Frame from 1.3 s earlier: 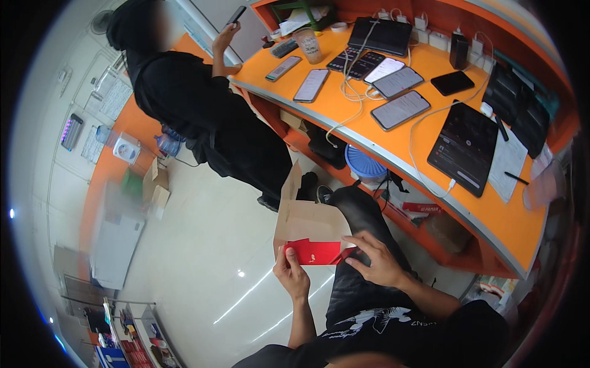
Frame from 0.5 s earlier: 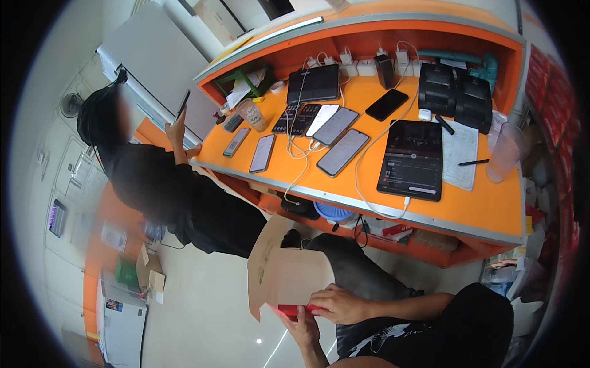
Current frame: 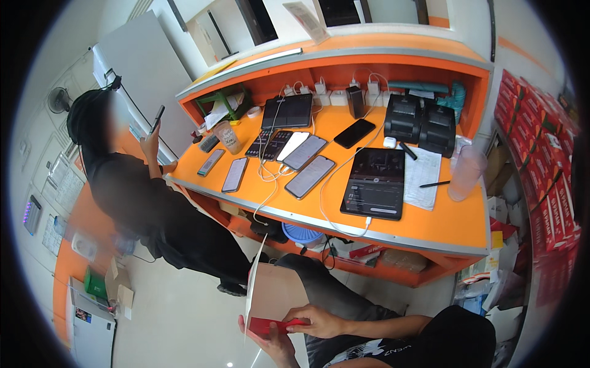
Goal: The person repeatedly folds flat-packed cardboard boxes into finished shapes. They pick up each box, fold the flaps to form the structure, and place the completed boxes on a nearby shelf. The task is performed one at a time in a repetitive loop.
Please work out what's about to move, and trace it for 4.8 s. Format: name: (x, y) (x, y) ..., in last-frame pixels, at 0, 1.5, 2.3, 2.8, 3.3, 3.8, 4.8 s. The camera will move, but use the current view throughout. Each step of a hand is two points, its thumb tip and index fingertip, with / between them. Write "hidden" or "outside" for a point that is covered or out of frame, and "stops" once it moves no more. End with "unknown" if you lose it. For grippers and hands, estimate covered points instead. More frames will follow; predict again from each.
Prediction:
red and white folded Si Paman box: (275, 302) (273, 284) (269, 280) (268, 275) (272, 277) (279, 275) (271, 287)
left hand: (273, 322)/(242, 313) (281, 310)/(255, 300) (286, 299)/(257, 302) (298, 296)/(258, 293) (294, 299)/(258, 293) (288, 297)/(259, 291) (271, 315)/(249, 298)
right hand: (288, 331)/(282, 324) (285, 312)/(281, 301) (264, 330)/(258, 298) (267, 292)/(260, 284) (271, 294)/(259, 286) (276, 300)/(266, 293) (295, 269)/(293, 241)

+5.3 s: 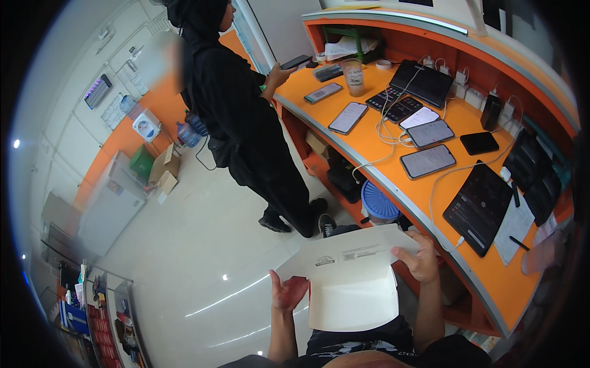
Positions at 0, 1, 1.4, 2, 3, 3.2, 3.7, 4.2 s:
red and white folded Si Paman box: (352, 283) (361, 282) (354, 279) (336, 295) (349, 300) (351, 307) (353, 313) (351, 306)
left hand: (264, 272)/(303, 264) (334, 278)/(332, 255) (298, 294)/(320, 262) (291, 262)/(300, 262) (325, 271)/(331, 257) (328, 278)/(337, 270) (344, 294)/(347, 284) (339, 279)/(342, 272)
right hand: (394, 248)/(394, 237) (382, 249)/(387, 234) (388, 249)/(389, 242) (383, 281)/(367, 264) (365, 285)/(358, 259) (369, 285)/(354, 266) (366, 294)/(351, 273) (376, 282)/(374, 277)

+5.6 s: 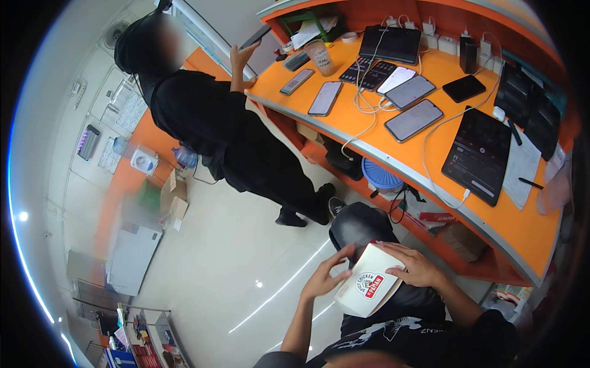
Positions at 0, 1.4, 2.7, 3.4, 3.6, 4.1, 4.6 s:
red and white folded Si Paman box: (371, 281) (366, 295) (348, 246) (361, 234) (358, 244) stops
left hand: (353, 270)/(355, 250) (368, 262)/(368, 257) (313, 248)/(309, 243) (342, 256)/(339, 245) (344, 259)/(326, 236) (362, 252)/(347, 227) (349, 249)/(335, 225)
right hand: (388, 272)/(381, 244) (374, 279)/(377, 254) (375, 248)/(371, 225) (375, 239)/(386, 200) (368, 249)/(366, 215) (363, 251)/(372, 216) (374, 262)/(371, 220)

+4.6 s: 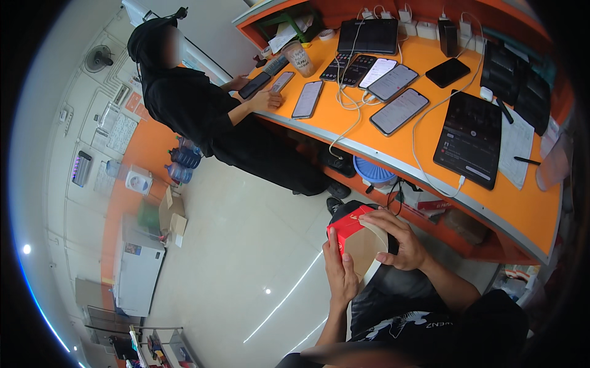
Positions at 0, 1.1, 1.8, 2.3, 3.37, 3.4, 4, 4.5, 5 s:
red and white folded Si Paman box: (360, 243) (359, 255) (381, 272) (373, 255) (363, 274) (365, 274) (358, 281) (347, 266) (313, 266)
left hand: (346, 251)/(330, 228) (369, 258)/(340, 236) (368, 267)/(364, 246) (342, 261)/(346, 249) (349, 261)/(342, 242) (348, 261)/(342, 243) (336, 262)/(342, 253) (314, 254)/(321, 249) (271, 273)/(284, 260)
right hand: (373, 261)/(365, 219) (352, 250)/(342, 221) (379, 243)/(370, 225) (392, 230)/(386, 212) (371, 260)/(362, 243) (372, 260)/(363, 244) (356, 264)/(348, 253) (352, 266)/(359, 231) (348, 277)/(350, 238)

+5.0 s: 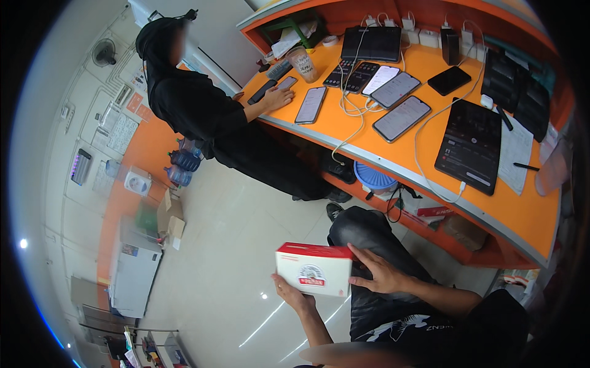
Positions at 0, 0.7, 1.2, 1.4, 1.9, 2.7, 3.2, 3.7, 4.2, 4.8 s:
unfolded red and white cardboard box: (428, 211) (428, 211) (428, 211) (428, 211) (428, 211) (443, 193) (426, 194) (420, 214) (403, 215) (395, 204)
left hand: (272, 275)/(285, 263) (378, 193)/(379, 177) (376, 215)/(368, 203) (373, 215)/(364, 205) (384, 218)/(371, 213) (384, 193)/(378, 197) (384, 196)/(376, 194) (372, 204)/(364, 199) (370, 193)/(377, 194) (361, 195)/(363, 193)

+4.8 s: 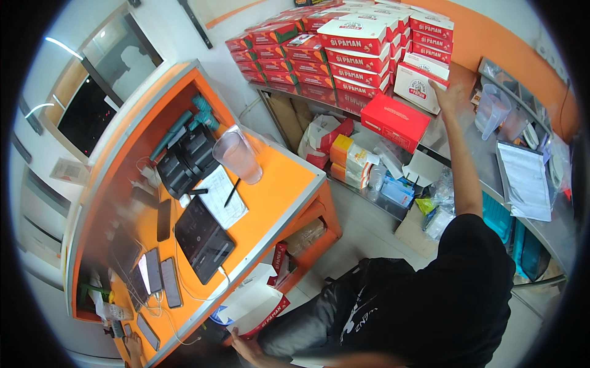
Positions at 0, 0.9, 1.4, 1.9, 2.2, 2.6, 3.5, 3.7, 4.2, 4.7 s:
red and white folded Si Paman box: (419, 88) (427, 55) (426, 51) (431, 52) (433, 51) (425, 50) (419, 48) stops
right hand: (431, 80)/(452, 77) (441, 54)/(439, 60) (432, 47)/(442, 59) (446, 47)/(443, 54) (444, 50)/(439, 56) (439, 49)/(435, 55) (424, 60)/(440, 45) (425, 61)/(425, 42) (429, 65)/(418, 46) (415, 65)/(414, 48)

